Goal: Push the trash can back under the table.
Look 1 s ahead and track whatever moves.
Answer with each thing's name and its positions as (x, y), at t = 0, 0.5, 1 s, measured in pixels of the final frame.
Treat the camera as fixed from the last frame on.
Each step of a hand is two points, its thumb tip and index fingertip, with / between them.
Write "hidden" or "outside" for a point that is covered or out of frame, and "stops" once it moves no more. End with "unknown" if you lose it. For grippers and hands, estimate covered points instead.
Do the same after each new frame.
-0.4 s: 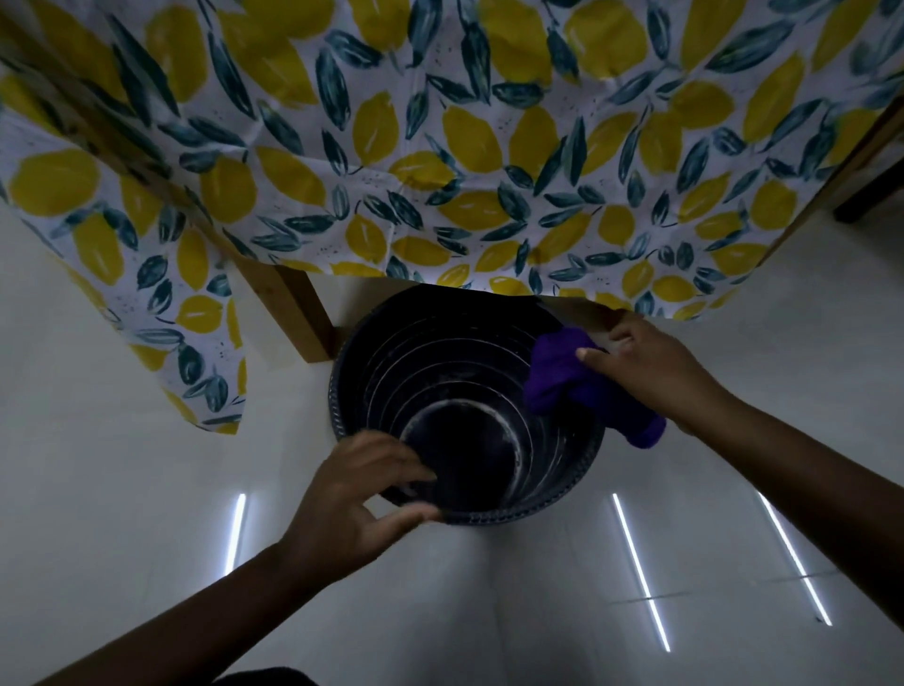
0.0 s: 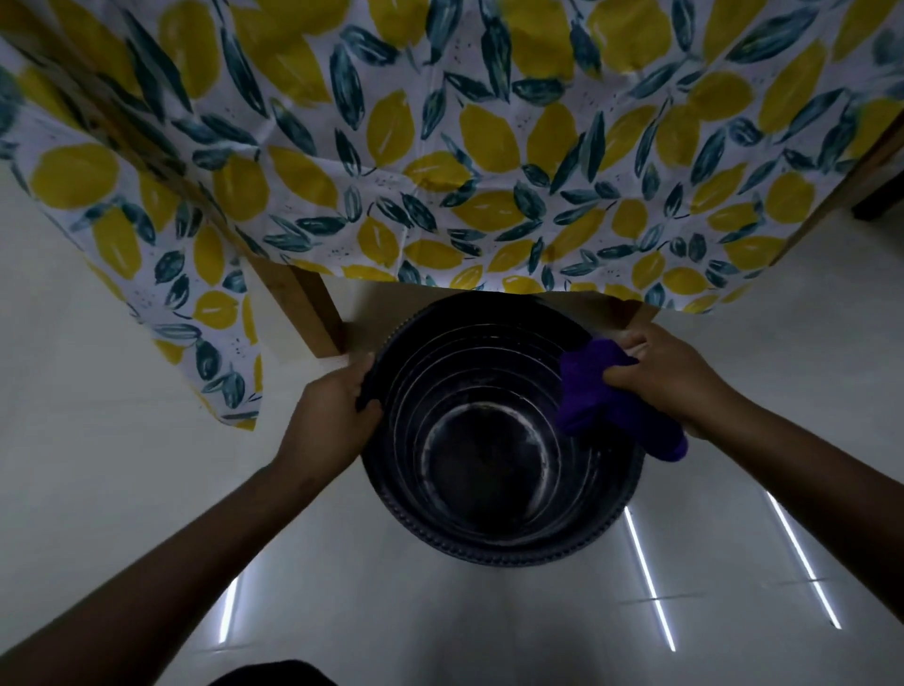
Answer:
black plastic trash can: (501, 429) (518, 418) (523, 417)
purple cloth: (614, 399) (616, 374) (609, 376)
left hand: (374, 398)/(387, 355) (400, 399)/(409, 347) (403, 394)/(395, 337)
right hand: (601, 373)/(615, 344) (611, 360)/(624, 314) (611, 359)/(614, 325)

